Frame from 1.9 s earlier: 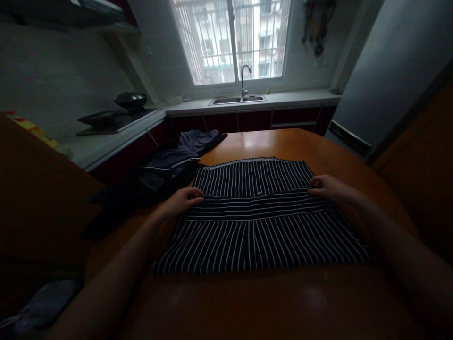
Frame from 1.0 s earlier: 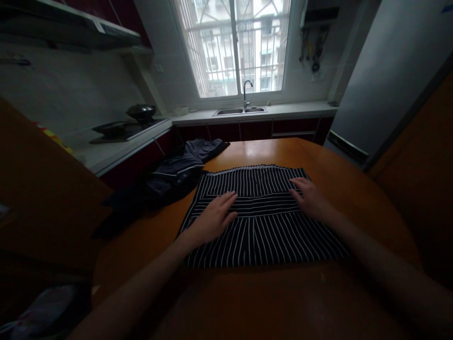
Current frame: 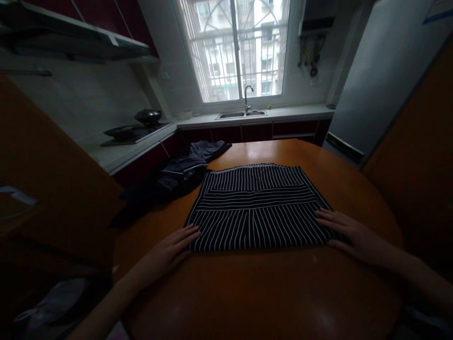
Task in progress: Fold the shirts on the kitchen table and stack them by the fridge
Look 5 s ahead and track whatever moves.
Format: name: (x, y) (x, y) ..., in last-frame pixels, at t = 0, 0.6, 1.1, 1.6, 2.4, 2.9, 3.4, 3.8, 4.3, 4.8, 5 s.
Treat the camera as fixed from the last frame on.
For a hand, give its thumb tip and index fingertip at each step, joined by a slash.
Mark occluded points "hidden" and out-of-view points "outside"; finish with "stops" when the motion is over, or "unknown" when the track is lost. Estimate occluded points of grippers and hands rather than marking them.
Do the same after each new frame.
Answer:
black and white striped shirt: (255, 205) (257, 206) (258, 223) (256, 201) stops
left hand: (187, 251)/(201, 234) (183, 247)/(196, 243) (174, 218)/(176, 216) (207, 182)/(203, 185) (255, 195)/(254, 185) (208, 192)/(205, 185) (245, 210)/(246, 198) (213, 196)/(213, 188) (235, 201)/(236, 190) (244, 215)/(247, 199) (244, 231)/(250, 209)
right hand: (330, 239)/(317, 221) (345, 231)/(329, 226) (351, 186)/(350, 185) (297, 172)/(300, 172) (256, 194)/(256, 184) (301, 177)/(307, 172) (260, 204)/(261, 191) (296, 182)/(299, 177) (276, 189)/(274, 180) (266, 200)/(264, 190) (268, 215)/(262, 199)

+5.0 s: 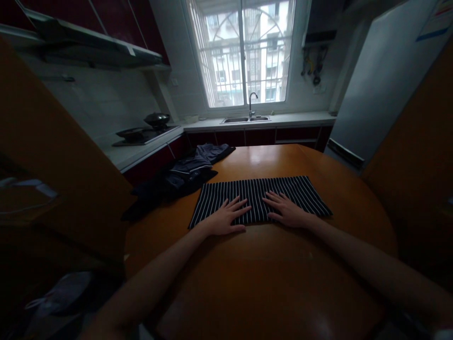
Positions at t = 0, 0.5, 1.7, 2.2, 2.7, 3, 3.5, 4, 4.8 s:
black and white striped shirt: (257, 200) (255, 199) (260, 213) (260, 213) (257, 211) (257, 212) (249, 209) (253, 208) (245, 211)
left hand: (244, 229)/(251, 208) (204, 223)/(218, 217) (217, 197)/(213, 199) (252, 193)/(253, 184) (224, 203)/(218, 195) (236, 207)/(235, 194) (266, 246)/(274, 225) (268, 247)/(279, 231) (277, 194)/(278, 181)
right hand: (268, 215)/(262, 199) (322, 211)/(308, 206) (302, 186)/(309, 187) (266, 192)/(264, 181) (285, 195)/(288, 186) (282, 198)/(282, 187) (294, 193)/(294, 188) (314, 199)/(316, 202) (276, 208)/(270, 199)

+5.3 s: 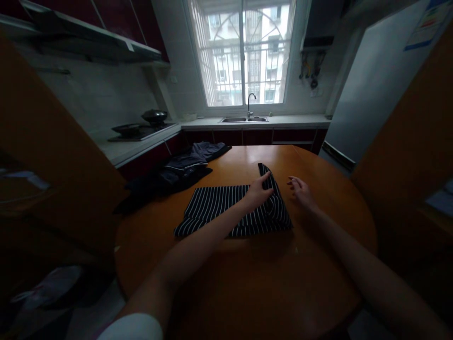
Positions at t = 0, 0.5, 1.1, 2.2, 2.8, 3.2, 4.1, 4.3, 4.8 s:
black and white striped shirt: (237, 208) (220, 205) (217, 212) (220, 211) (218, 210) (224, 211) (218, 210) stops
left hand: (272, 190)/(271, 171) (205, 196)/(208, 179) (196, 208)/(201, 190) (212, 203)/(213, 194) (213, 203)/(213, 194) (213, 203)/(213, 194) (193, 193)/(195, 187) (218, 208)/(218, 196) (192, 204)/(192, 207)
right hand: (292, 177)/(287, 178) (261, 188)/(256, 183) (239, 191)/(238, 182) (230, 197)/(235, 188) (222, 224)/(221, 210) (249, 197)/(249, 190) (244, 185)/(245, 178) (224, 214)/(222, 204) (251, 189)/(251, 191)

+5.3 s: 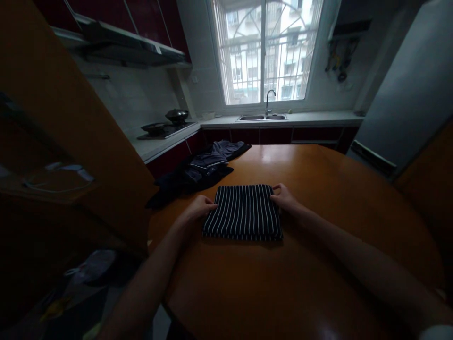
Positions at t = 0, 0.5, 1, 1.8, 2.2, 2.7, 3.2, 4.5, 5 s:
black and white striped shirt: (244, 211) (305, 197) (331, 185) (352, 172) (357, 169) (358, 175) stops
left hand: (223, 206)/(214, 212) (274, 195)/(270, 200) (311, 211)/(313, 195) (335, 189)/(334, 179) (340, 182)/(332, 175) (300, 177)/(301, 175) (252, 182)/(256, 182) (216, 177)/(212, 172) (215, 172)/(212, 163)
right hand: (273, 197)/(273, 190) (327, 183)/(324, 177) (317, 202)/(317, 191) (344, 186)/(343, 177) (353, 181)/(351, 173) (307, 191)/(308, 184) (288, 185)/(292, 179) (285, 185)/(284, 181) (285, 185)/(284, 181)

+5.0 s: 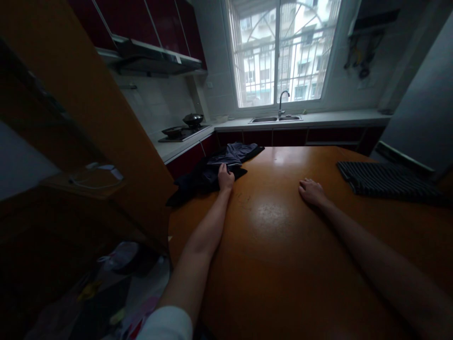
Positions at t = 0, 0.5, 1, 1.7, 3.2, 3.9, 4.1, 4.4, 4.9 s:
navy polo shirt with white trim: (228, 159) (244, 167) (251, 172) (266, 181) (297, 184) (255, 191) (255, 192) (258, 190) (272, 199)
left hand: (229, 172)/(226, 163) (268, 182)/(272, 173) (282, 185)/(285, 180) (279, 197)/(281, 189) (249, 169)/(255, 171) (265, 212)/(267, 194) (268, 220)/(271, 197) (254, 198)/(258, 198) (247, 217)/(254, 218)
right hand: (300, 187)/(299, 184) (299, 187)/(299, 184) (300, 184)/(298, 184) (306, 177)/(303, 177) (312, 134)/(307, 137) (292, 184)/(296, 173) (295, 201)/(303, 185) (309, 189)/(306, 175) (350, 199)/(334, 193)

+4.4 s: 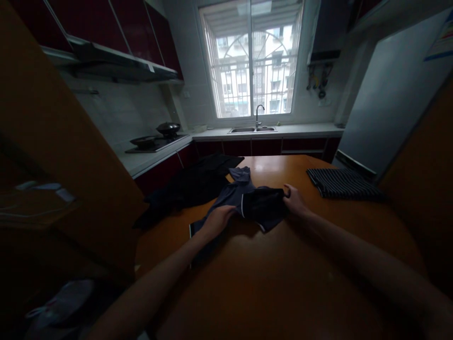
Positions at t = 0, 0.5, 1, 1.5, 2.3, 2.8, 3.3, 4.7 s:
navy polo shirt with white trim: (239, 201) (252, 210) (257, 236) (256, 233) (257, 223) (256, 218) (257, 219) (273, 212)
left hand: (234, 210)/(239, 210) (227, 231)/(234, 232) (259, 201)/(255, 187) (247, 183)/(250, 182) (238, 170)/(240, 170) (237, 163)/(234, 151) (228, 208)/(233, 203) (211, 237)/(224, 231)
right hand: (285, 197)/(282, 184) (318, 204)/(305, 199) (289, 208)/(287, 209) unknown

